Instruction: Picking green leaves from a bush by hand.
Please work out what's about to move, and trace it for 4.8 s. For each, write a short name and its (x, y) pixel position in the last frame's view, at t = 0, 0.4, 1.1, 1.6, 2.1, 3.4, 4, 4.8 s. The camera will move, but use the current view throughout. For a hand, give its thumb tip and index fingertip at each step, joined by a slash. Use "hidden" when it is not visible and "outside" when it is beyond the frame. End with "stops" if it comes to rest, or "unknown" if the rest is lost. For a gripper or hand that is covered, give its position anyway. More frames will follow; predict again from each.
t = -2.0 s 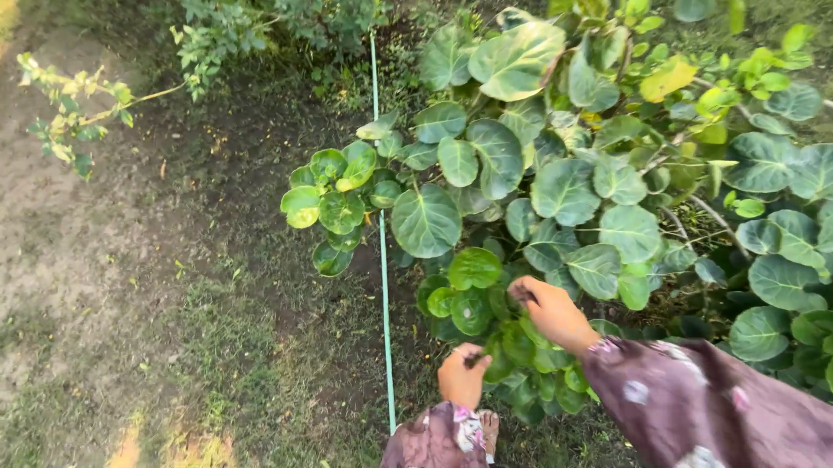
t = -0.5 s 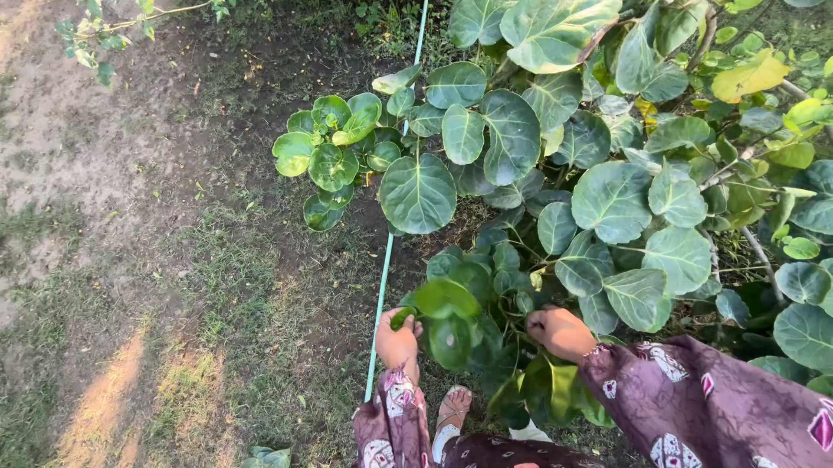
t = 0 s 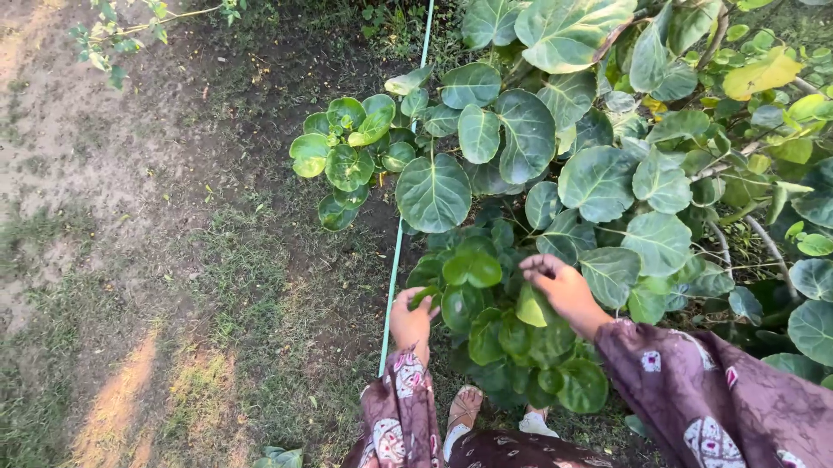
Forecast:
bunch of round green leaves: (422, 298) (426, 269) (574, 320) (604, 368) (553, 373) (627, 437) (662, 403) (637, 371)
round light green leaf: (534, 306) (519, 281) hidden hidden hidden hidden hidden hidden
left hand: (427, 299)/(424, 289) (429, 281)/(420, 271) (571, 322)/(580, 308) (601, 380)/(607, 379) (564, 389)/(557, 381) (630, 425)/(629, 421) (679, 421)/(674, 414) (636, 367)/(635, 364)
right hand: (529, 278)/(522, 270) (530, 271)/(524, 249) (646, 326)/(628, 313) (734, 448)/(711, 433) (622, 461)/(606, 436) (708, 441)/(704, 432) (713, 395)/(711, 389) (680, 374)/(666, 364)

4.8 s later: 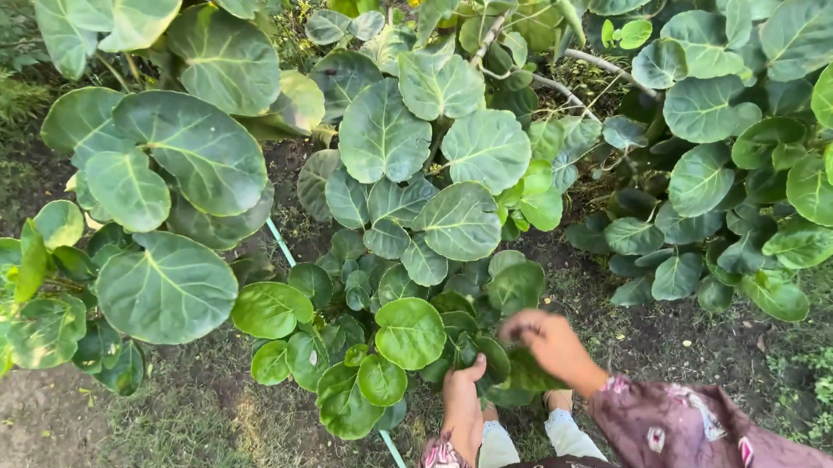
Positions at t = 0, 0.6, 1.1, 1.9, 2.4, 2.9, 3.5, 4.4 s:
bunch of round green leaves: (487, 358) (494, 358) (489, 357) (515, 289) (513, 328) (492, 352) (487, 361) (513, 375)
left hand: (481, 355)/(484, 349) (500, 353)/(498, 343) (491, 355)/(486, 342) (522, 299)/(515, 293) (513, 328)/(500, 323) (467, 340)/(475, 331) (495, 360)/(491, 350) (479, 355)/(476, 343)
right hand: (525, 336)/(508, 333) (514, 297)/(500, 282) (519, 319)/(514, 313) (560, 264)/(559, 260) (597, 273)/(590, 258) (480, 320)/(478, 313) (467, 327)/(448, 320) (495, 289)/(495, 270)

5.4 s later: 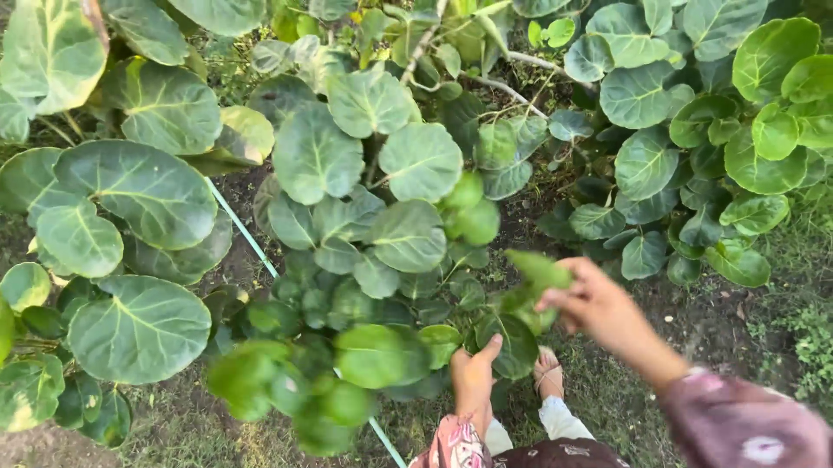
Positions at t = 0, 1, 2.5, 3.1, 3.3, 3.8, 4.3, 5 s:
bunch of round green leaves: (505, 344) (512, 377) (567, 404) (640, 314) (755, 309) outside outside outside
left hand: (500, 339)/(499, 333) (469, 387)/(474, 373) (524, 367)/(535, 347) (630, 301)/(624, 304) (714, 297)/(702, 300) outside outside outside
right hand: (551, 292)/(547, 271) (516, 319)/(510, 329) (601, 292)/(598, 291) outside/(804, 318) outside/(817, 354) outside outside outside

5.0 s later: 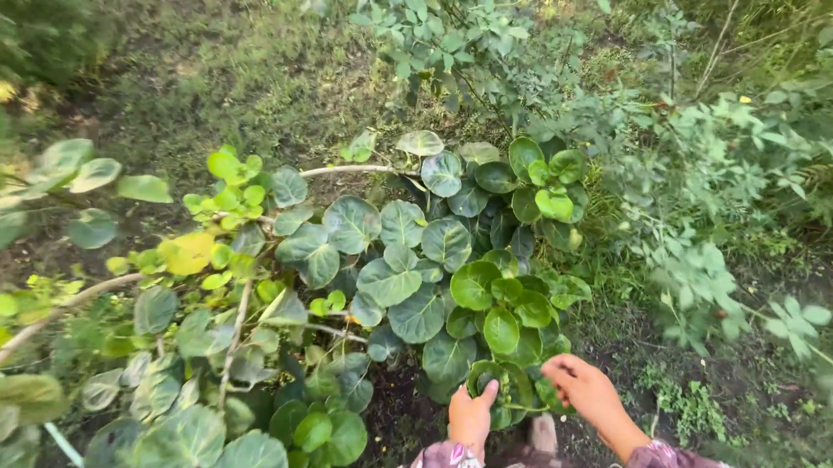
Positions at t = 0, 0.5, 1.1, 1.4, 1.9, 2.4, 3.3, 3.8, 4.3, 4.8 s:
bunch of round green leaves: (501, 390) (545, 360) (513, 344) (511, 352) (515, 367) (522, 371) (506, 406) (450, 369) (468, 348) (460, 345)
round dark green leaf: hidden hidden hidden (555, 347) (574, 334) (587, 335) hidden hidden hidden hidden
left hand: (495, 386)/(491, 380) (541, 351)/(537, 346) (507, 334)/(507, 334) (505, 343)/(507, 343) (509, 359)/(508, 359) (518, 363)/(515, 363) (496, 400)/(500, 391) (440, 362)/(434, 354) (458, 345)/(457, 337) (450, 341)/(446, 330)
right hand: (548, 370)/(545, 372) (554, 322)/(544, 312) (552, 349)/(552, 347) (542, 369)/(546, 372) (580, 350)/(573, 344) (579, 351)/(568, 349) (505, 394)/(508, 382) (473, 317)/(472, 303) (480, 323)/(489, 314) (496, 319)/(494, 319)

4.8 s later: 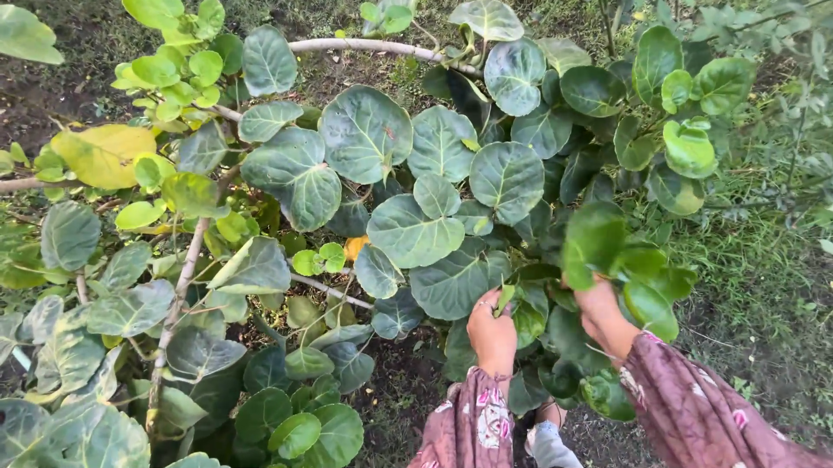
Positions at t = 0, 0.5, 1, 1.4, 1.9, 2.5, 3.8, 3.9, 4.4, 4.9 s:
bunch of round green leaves: (521, 312) (520, 320) (519, 341) (511, 387) (513, 421) (439, 417) (420, 415) (423, 414) (422, 409) (457, 390)
round glossy green leaf: hidden hidden (543, 298) (556, 330) hidden hidden hidden hidden hidden hidden
round gray-green leaf: hidden hidden hidden hidden hidden hidden hidden hidden (388, 430) (416, 406)
left hand: (506, 305)/(501, 290) (506, 310)/(502, 297) (502, 334)/(501, 322) (495, 376)/(491, 364) (486, 382)/(502, 377) (419, 408)/(422, 389) (398, 411)/(395, 398) (400, 409)/(399, 396) (420, 408)/(381, 388) (424, 385)/(428, 364)
right hand: (566, 275)/(563, 274) (554, 274)/(553, 275) (562, 275)/(559, 281) (574, 294)/(570, 285) (502, 399)/(509, 385) (397, 375)/(402, 362) (402, 340)/(395, 328) (408, 351)/(390, 332) (369, 386)/(367, 382) (431, 362)/(440, 353)

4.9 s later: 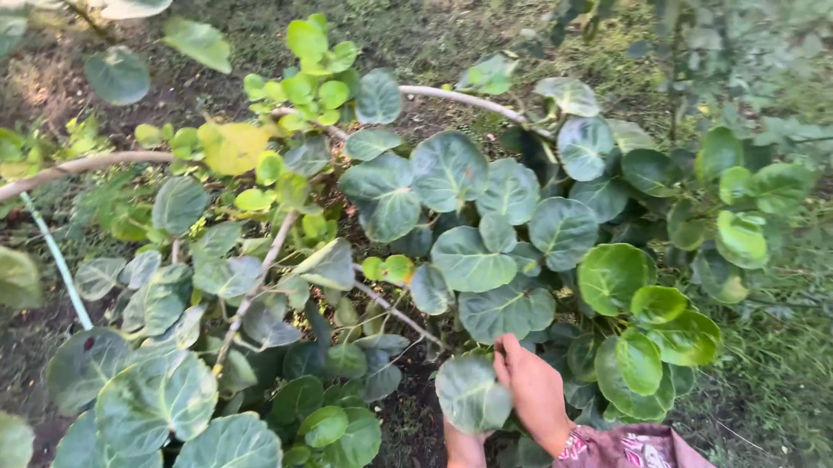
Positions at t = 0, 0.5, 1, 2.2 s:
bunch of round green leaves: (497, 401) (555, 377) (530, 393) (444, 379)
left hand: (467, 390)/(470, 375) (530, 371)/(516, 347) (513, 387)/(494, 366) (432, 369)/(419, 354)
right hand: (494, 358)/(502, 352) (572, 350)/(574, 337) (525, 307)/(546, 263) (469, 312)/(475, 286)

